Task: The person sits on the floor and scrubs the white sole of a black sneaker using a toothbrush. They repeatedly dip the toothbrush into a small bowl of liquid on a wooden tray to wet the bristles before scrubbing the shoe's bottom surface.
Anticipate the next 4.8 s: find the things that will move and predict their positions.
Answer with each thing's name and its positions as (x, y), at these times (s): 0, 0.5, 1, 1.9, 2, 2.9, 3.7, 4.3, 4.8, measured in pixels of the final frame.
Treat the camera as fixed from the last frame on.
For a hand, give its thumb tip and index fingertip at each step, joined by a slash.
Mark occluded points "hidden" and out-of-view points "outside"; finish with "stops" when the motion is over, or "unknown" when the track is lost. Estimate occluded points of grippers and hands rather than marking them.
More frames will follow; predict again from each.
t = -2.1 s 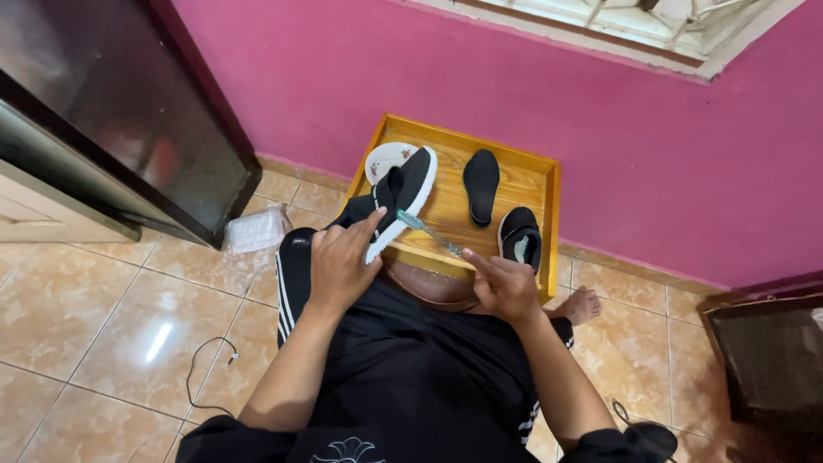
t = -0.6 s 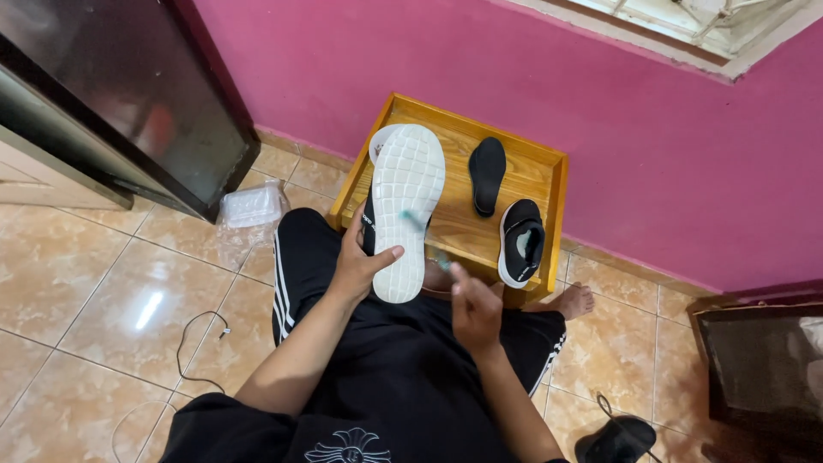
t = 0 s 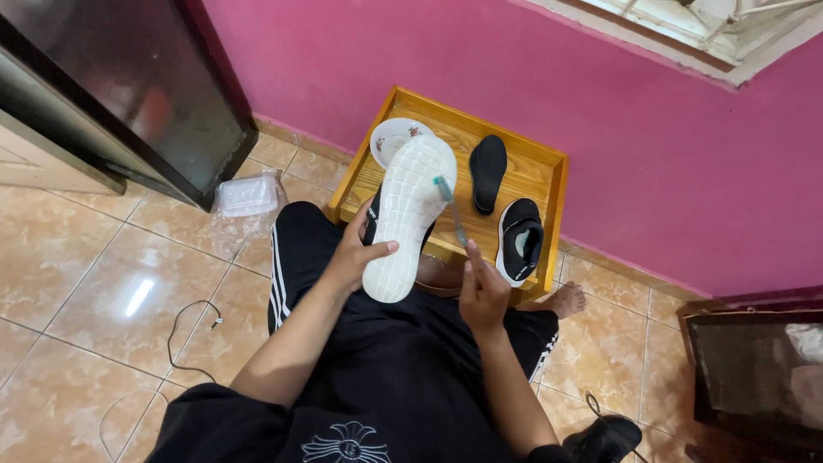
black sneaker with white sole: (408, 216) (384, 241) (386, 233) (399, 218) (409, 215) (391, 208) (395, 212) (345, 204) (335, 212)
teal toothbrush: (454, 213) (449, 220) (441, 239) (458, 228) (422, 235) (417, 233) (416, 216) (451, 231) (426, 175)
left hand: (398, 243)/(383, 192) (363, 260)/(377, 209) (366, 253)/(377, 204) (389, 243)/(375, 195) (411, 247)/(383, 193) (408, 248)/(360, 211) (414, 252)/(367, 213) (359, 224)/(319, 195) (325, 229)/(320, 206)
right hand: (472, 262)/(470, 241) (469, 260)/(465, 238) (463, 281)/(456, 261) (469, 274)/(469, 255) (441, 280)/(438, 259) (429, 275)/(420, 263) (430, 261)/(428, 240) (466, 261)/(462, 248) (435, 190)/(436, 184)

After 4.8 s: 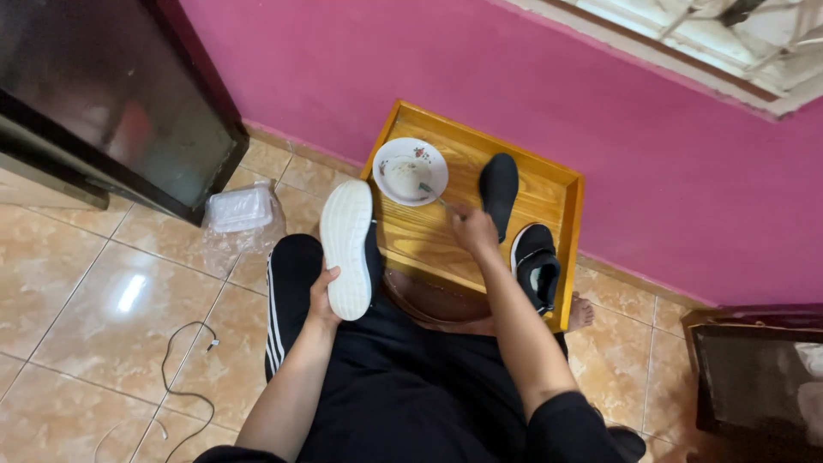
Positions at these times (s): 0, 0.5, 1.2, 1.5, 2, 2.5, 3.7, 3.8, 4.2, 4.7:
black sneaker with white sole: (347, 248) (352, 250) (354, 247) (362, 246) (374, 240) (374, 238) (404, 306) (403, 304) (404, 298) (409, 290)
teal toothbrush: (441, 201) (427, 179) (440, 183) (438, 185) (439, 191) (452, 218) (442, 297) (427, 318) (416, 333) (431, 317)
left hand: (338, 269)/(330, 240) (334, 271)/(338, 252) (348, 265)/(338, 240) (361, 278)/(339, 237) (368, 283)/(345, 230) (379, 279)/(344, 225) (362, 277)/(398, 263) (371, 272)/(402, 258) (360, 271)/(394, 258) (369, 265)/(402, 256)
right hand: (451, 218)/(451, 210) (442, 204)/(438, 194) (450, 217)/(448, 198) (449, 220)/(448, 200) (449, 225)/(447, 205) (463, 248)/(459, 228) (477, 335)/(464, 319) (464, 347)/(453, 337) (457, 363)/(440, 349) (469, 352)/(455, 341)

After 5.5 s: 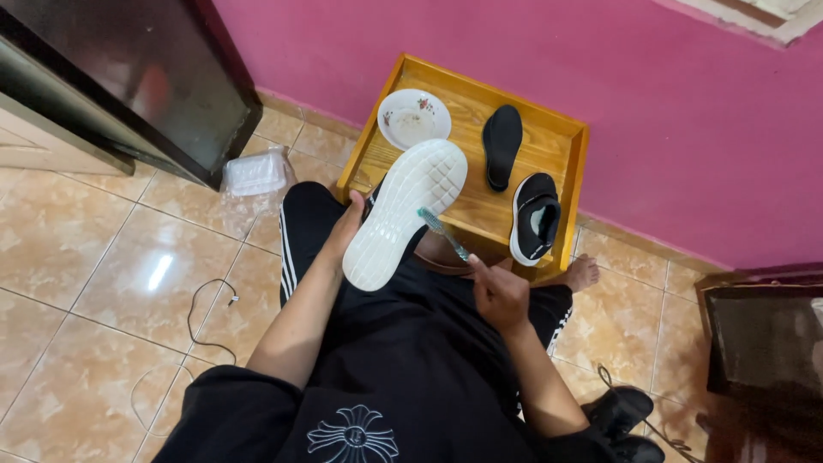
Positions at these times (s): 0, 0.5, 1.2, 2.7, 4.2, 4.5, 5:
black sneaker with white sole: (403, 212) (407, 202) (402, 187) (375, 182) (380, 187) (384, 189) (388, 187)
teal toothbrush: (447, 237) (436, 241) (454, 215) (414, 240) (416, 226) stops
left hand: (357, 187)/(387, 187) (365, 188)/(381, 179) (374, 204)/(372, 173) (356, 199)/(344, 174) (360, 203)/(348, 179) (366, 204)/(356, 182) (365, 208)/(356, 183)
right hand: (479, 269)/(464, 257) (462, 275)/(451, 270) (463, 269)/(461, 243) (435, 282)/(429, 256) (437, 270)/(434, 245) stops

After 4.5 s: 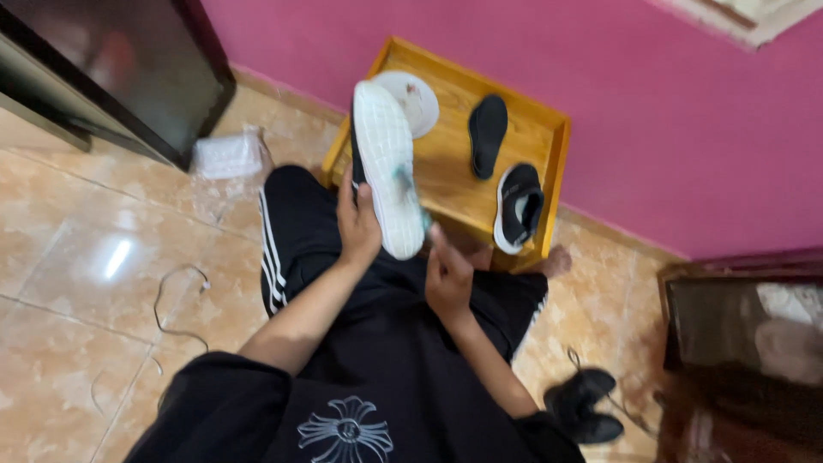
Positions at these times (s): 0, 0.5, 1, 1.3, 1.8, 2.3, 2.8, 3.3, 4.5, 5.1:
black sneaker with white sole: (386, 168) (390, 166) (391, 175) (393, 178) (405, 180) (406, 187) (399, 191) (394, 199) (309, 168) (330, 171)
teal toothbrush: (415, 202) (415, 207) (425, 208) (414, 210) (468, 216) (412, 239) (426, 222) (424, 234) (435, 153) (422, 121)
left hand: (367, 184)/(355, 161) (366, 188)/(355, 162) (366, 191)/(359, 163) (366, 192)/(363, 164) (362, 186)/(372, 156) (359, 180)/(375, 158) (362, 175)/(376, 158) (366, 177)/(377, 163) (278, 170)/(280, 155) (298, 169)/(303, 155)
right hand: (433, 247)/(434, 222) (438, 251)/(433, 227) (443, 253)/(442, 226) (433, 258)/(431, 233) (475, 265)/(477, 240) (442, 270)/(432, 254) (455, 254)/(444, 247) (460, 268)/(448, 252) (452, 172)/(444, 163) (439, 152)/(434, 137)

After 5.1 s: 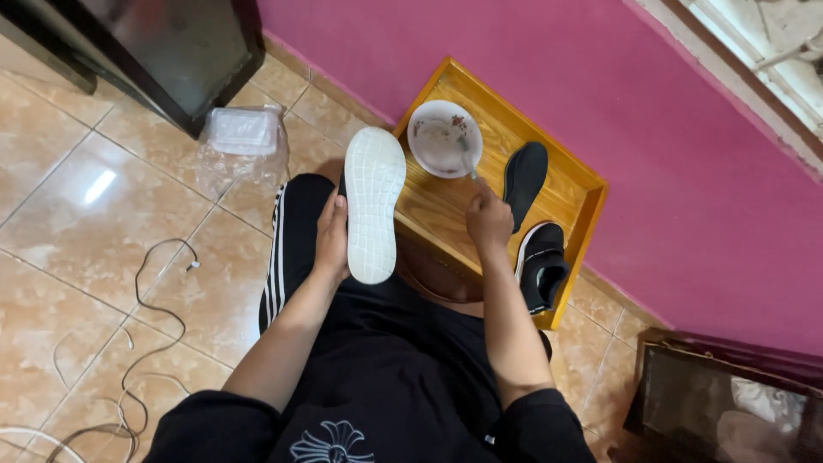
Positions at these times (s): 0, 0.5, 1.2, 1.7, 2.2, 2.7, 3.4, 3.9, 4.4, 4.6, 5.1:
black sneaker with white sole: (372, 203) (386, 208) (367, 190) (368, 186) (380, 190) (374, 183) (364, 178) (359, 180) (362, 187) (364, 191) (396, 213)
teal toothbrush: (469, 162) (478, 187) (416, 268) (431, 261) (424, 260) (412, 277) (414, 269) (429, 268) (433, 261) (432, 262) (439, 264)
left hand: (341, 197)/(346, 179) (355, 204)/(358, 183) (350, 221)/(342, 185) (350, 218)/(337, 177) (354, 221)/(349, 177) (360, 207)/(339, 173) (349, 204)/(331, 171) (344, 204)/(328, 171) (342, 210)/(328, 173) (345, 214)/(335, 175) (363, 202)/(374, 181)
right hand: (480, 198)/(477, 180) (483, 218)/(483, 198) (428, 322)/(428, 299) (439, 315)/(443, 292) (441, 315)/(441, 287) (432, 325)/(430, 301) (431, 316)/(428, 294) (440, 317)/(437, 292) (442, 312)/(445, 286) (443, 311)/(445, 285) (452, 310)/(453, 287)

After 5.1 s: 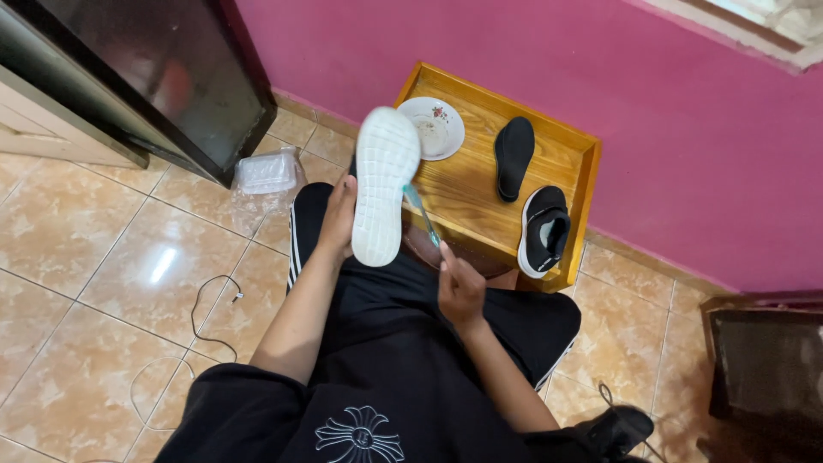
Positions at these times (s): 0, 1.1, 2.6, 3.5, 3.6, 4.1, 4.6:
black sneaker with white sole: (382, 185) (394, 225) (392, 204) (341, 163) (341, 164) (342, 162) (333, 159)
teal toothbrush: (426, 220) (415, 234) (402, 258) (403, 226) (410, 226) (392, 239) (402, 238)
left hand: (347, 175)/(359, 163) (381, 200)/(390, 193) (366, 178)/(385, 186) (336, 180)/(317, 158) (334, 180)/(316, 158) (337, 178)/(317, 157) (322, 179)/(305, 154)
right hand: (446, 262)/(441, 238) (442, 265)/(437, 269) (437, 286)/(426, 279) (424, 267)/(416, 248) (430, 266)/(422, 246) (421, 277)/(413, 253) (433, 275)/(422, 255)

